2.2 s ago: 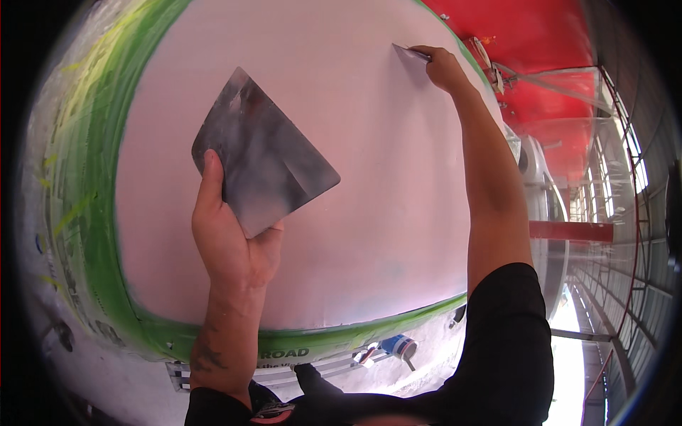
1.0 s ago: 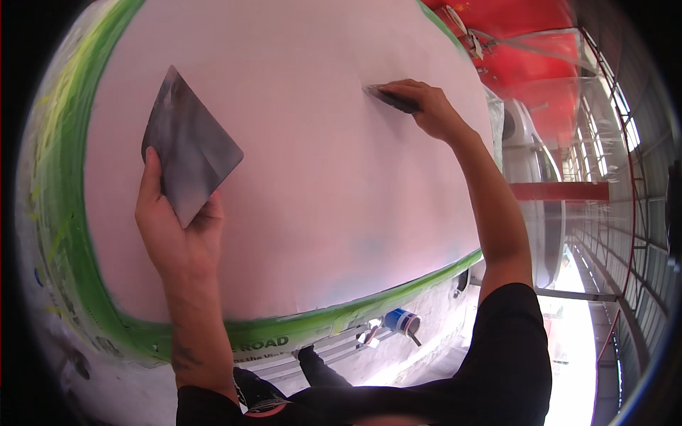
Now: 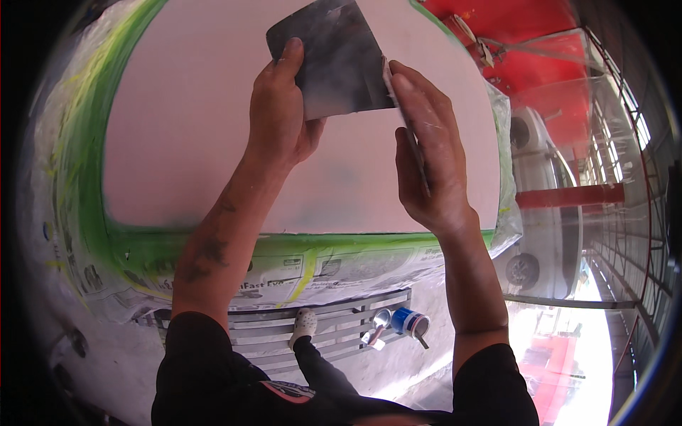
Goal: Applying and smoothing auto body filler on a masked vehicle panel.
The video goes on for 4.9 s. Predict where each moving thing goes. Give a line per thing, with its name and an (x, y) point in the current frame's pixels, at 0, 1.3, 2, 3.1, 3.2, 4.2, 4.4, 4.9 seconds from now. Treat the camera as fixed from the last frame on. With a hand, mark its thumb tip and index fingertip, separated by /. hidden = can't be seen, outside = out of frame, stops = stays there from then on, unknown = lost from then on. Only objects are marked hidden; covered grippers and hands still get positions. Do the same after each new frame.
large metal filler spreader: (332, 60) (259, 47) (236, 50) (229, 64) (241, 54) (241, 56) (245, 53) (241, 59)
small dark-handled putty scraper: (406, 122) (346, 52) (439, 45) (419, 35) (415, 44) (417, 102) (424, 113) (440, 94)
left hand: (293, 43)/(323, 45) (237, 47)/(250, 54) (214, 58)/(218, 60) (198, 73)/(199, 76) (221, 57)/(221, 60) (211, 55)/(216, 62) (215, 50)/(221, 57) (211, 56)/(216, 65)
right hand: (394, 139)/(376, 85) (378, 63)/(341, 44) (449, 54)/(436, 43) (435, 44)/(419, 34) (433, 54)/(415, 41) (439, 116)/(416, 94) (444, 128)/(419, 106) (456, 108)/(439, 92)

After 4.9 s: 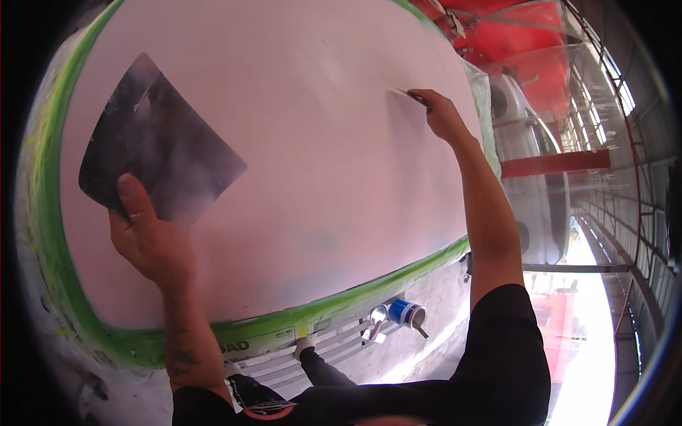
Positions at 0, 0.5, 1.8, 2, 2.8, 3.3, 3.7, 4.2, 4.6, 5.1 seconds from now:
large metal filler spreader: (158, 146) (152, 152) (208, 144) (221, 147) (166, 152) (169, 155) (169, 155) (168, 153) (175, 152) (169, 153)
small dark-handled putty scraper: (413, 97) (415, 145) (354, 133) (315, 169) (341, 5) (341, 5) outside outside outside (316, 7)
left hand: (118, 175)/(135, 155) (111, 180)/(125, 162) (178, 158)/(204, 146) (200, 167)/(216, 159) (121, 166)/(148, 142) (121, 169)/(149, 146) stops
right hand: (433, 112)/(412, 94) (435, 150)/(413, 133) (356, 163)/(316, 124) (341, 186)/(293, 170) (364, 13)/(346, 5) (360, 13)/(343, 6) (348, 3)/outside (331, 5)/outside outside (342, 4)/outside

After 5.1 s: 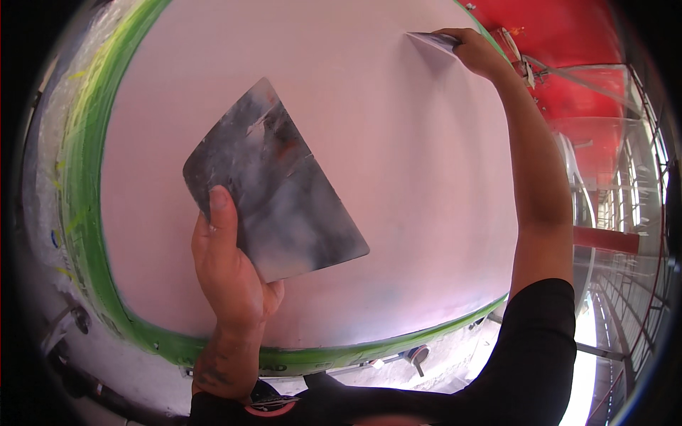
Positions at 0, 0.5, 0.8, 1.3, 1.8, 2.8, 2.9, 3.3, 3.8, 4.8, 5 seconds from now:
large metal filler spreader: (273, 183) (275, 183) (278, 183) (262, 185) (266, 181) (264, 183) (259, 186) (261, 187) (266, 186) (244, 187) (254, 184)
small dark-handled putty scraper: (434, 42) (431, 38) (422, 83) (454, 155) (457, 41) (430, 200) (438, 212) (474, 57) (463, 92) (508, 177) (512, 117)
left hand: (210, 185)/(246, 161) (211, 187)/(245, 163) (215, 185)/(249, 161) (199, 188)/(234, 158) (201, 186)/(238, 158) (209, 182)/(240, 153) (204, 186)/(232, 160) (200, 190)/(229, 163) (208, 187)/(235, 162) (194, 187)/(217, 165) (205, 184)/(227, 163)
right hand: (461, 49)/(437, 30) (457, 53)/(432, 35) (455, 103)/(420, 76) (478, 163)/(451, 142) (474, 53)/(460, 38) (455, 217)/(425, 193) (470, 210)/(441, 189) (485, 71)/(474, 55) (484, 111)/(463, 87) (516, 195)/(504, 170) (519, 133)/(513, 113)

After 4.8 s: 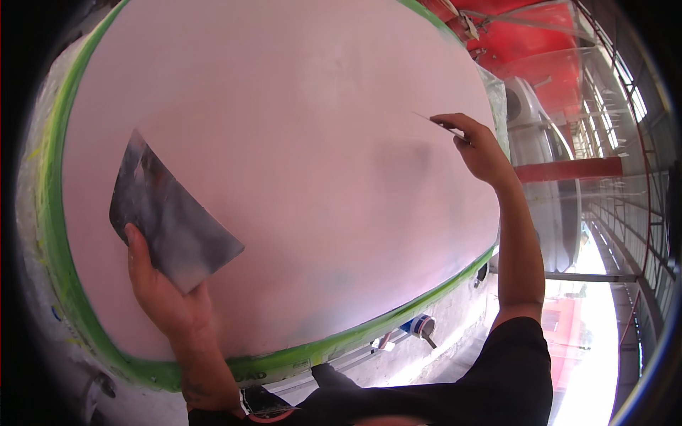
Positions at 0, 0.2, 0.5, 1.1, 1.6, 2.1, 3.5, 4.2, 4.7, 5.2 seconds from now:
large metal filler spreader: (168, 216) (175, 211) (174, 217) (174, 215) (164, 219) (164, 221) (156, 222) (157, 219) (154, 217) (166, 196)
small dark-handled putty scraper: (445, 127) (441, 66) (417, 39) (406, 100) (428, 182) (438, 59) (449, 78) (469, 123) (452, 176) (469, 165)
left hand: (125, 229)/(145, 204) (131, 224)/(151, 199) (130, 232)/(146, 206) (128, 228)/(148, 207) (121, 234)/(139, 210) (122, 240)/(138, 215) (119, 238)/(127, 216) (120, 235)/(134, 215) (121, 230)/(130, 212) (131, 219)/(134, 198)
right hand: (460, 143)/(438, 120) (453, 80)/(441, 62) (417, 43)/(415, 43) (427, 109)/(400, 90) (452, 186)/(423, 176) (446, 67)/(433, 57) (457, 85)/(446, 76) (480, 137)/(461, 120) (469, 176)/(451, 165) (480, 173)/(464, 164)

